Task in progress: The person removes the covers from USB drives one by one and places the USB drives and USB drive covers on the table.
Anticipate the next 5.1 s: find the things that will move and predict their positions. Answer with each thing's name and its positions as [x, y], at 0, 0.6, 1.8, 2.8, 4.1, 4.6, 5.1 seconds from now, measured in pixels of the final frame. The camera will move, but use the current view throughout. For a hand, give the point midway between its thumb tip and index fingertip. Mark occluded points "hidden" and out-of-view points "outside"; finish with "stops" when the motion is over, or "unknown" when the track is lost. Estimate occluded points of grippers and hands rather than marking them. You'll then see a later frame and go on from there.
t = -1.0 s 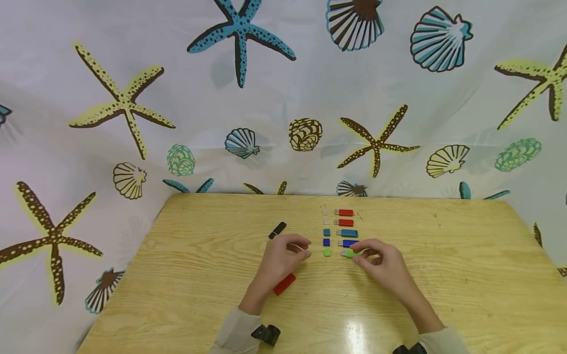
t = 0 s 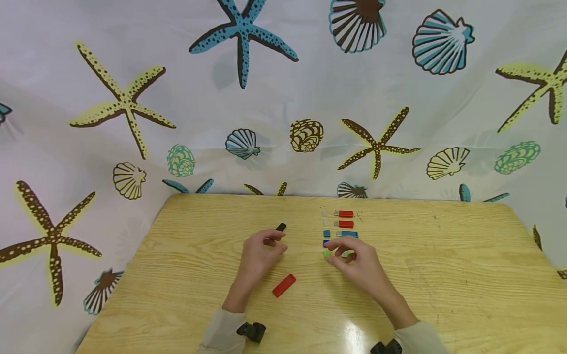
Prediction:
black USB drive: [281, 227] [280, 230] [284, 235] [300, 243] [315, 248] [325, 252] [332, 256]
black USB drive cover: hidden [272, 236] [275, 239] [288, 247] [304, 248] [314, 252] [320, 255]
left hand: [271, 234] [262, 231] [262, 234] [273, 241] [292, 242] [301, 244] [306, 248]
right hand: [307, 245] [299, 243] [280, 236] [281, 237] [297, 240] [307, 244] [313, 248]

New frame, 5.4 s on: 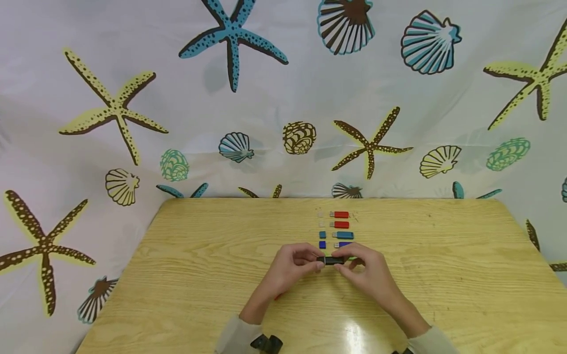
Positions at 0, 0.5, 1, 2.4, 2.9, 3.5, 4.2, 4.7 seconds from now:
black USB drive: [334, 261] [338, 264] [338, 268] [343, 269] [344, 270] [357, 258] stops
black USB drive cover: [321, 260] [325, 263] [324, 267] [328, 267] [330, 268] [308, 258] [315, 260] [316, 261]
left hand: [305, 252] [309, 254] [309, 258] [311, 259] [312, 259] [293, 249] [299, 253] [300, 254]
right hand: [313, 253] [318, 257] [319, 259] [324, 260] [327, 260] [341, 251] stops

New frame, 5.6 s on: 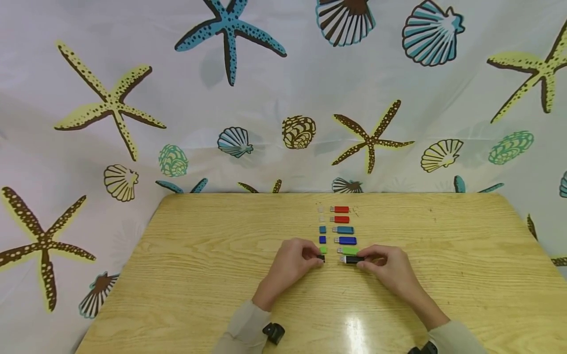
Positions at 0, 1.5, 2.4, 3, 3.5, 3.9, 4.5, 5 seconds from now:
red USB drive: [283, 277] [283, 277] [283, 277] [283, 277] [286, 278] [284, 281] [292, 274] [303, 268]
red USB drive cover: hidden hidden hidden hidden hidden [273, 287] [281, 279] [290, 272]
left hand: [305, 250] [305, 252] [294, 250] [283, 258] [272, 267] [267, 275] [273, 267] [281, 260]
right hand: [335, 251] [334, 253] [331, 248] [319, 250] [310, 252] [298, 255] [285, 259] [287, 258]

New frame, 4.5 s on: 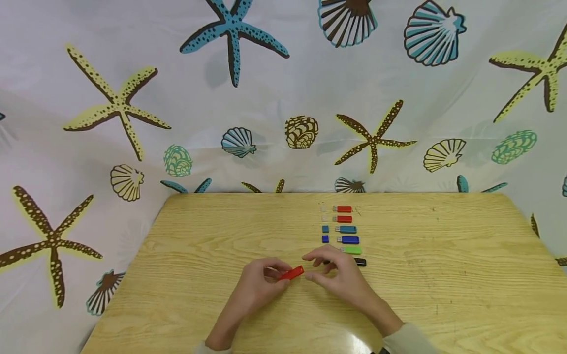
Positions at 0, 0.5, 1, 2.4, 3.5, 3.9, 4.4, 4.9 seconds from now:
red USB drive: [295, 272] [306, 266] [316, 262] [339, 264] [340, 271] [342, 271] [342, 271] [358, 260]
red USB drive cover: [284, 277] [293, 270] [302, 263] [324, 263] [327, 270] [328, 270] [328, 270] [306, 256]
left hand: [276, 266] [284, 259] [293, 254] [312, 254] [313, 260] [314, 259] [313, 258] [293, 247]
right hand: [288, 258] [290, 257] [300, 254] [318, 256] [321, 262] [322, 261] [324, 261] [340, 252]

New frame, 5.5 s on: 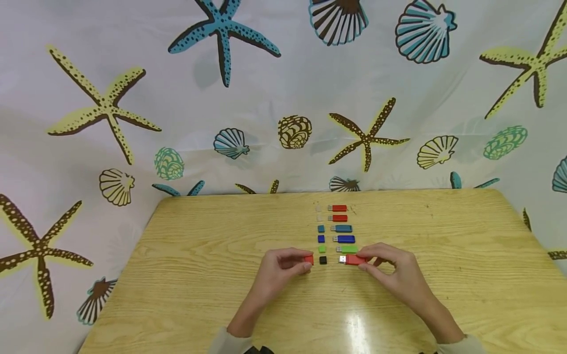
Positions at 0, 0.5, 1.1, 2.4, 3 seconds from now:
red USB drive: [354, 260] [352, 262] [352, 270] [352, 275] hidden
red USB drive cover: [308, 260] [312, 261] [318, 270] [322, 273] hidden
left hand: [294, 250] [298, 253] [304, 260] [307, 264] unknown
right hand: [336, 251] [333, 255] [332, 262] [333, 264] unknown

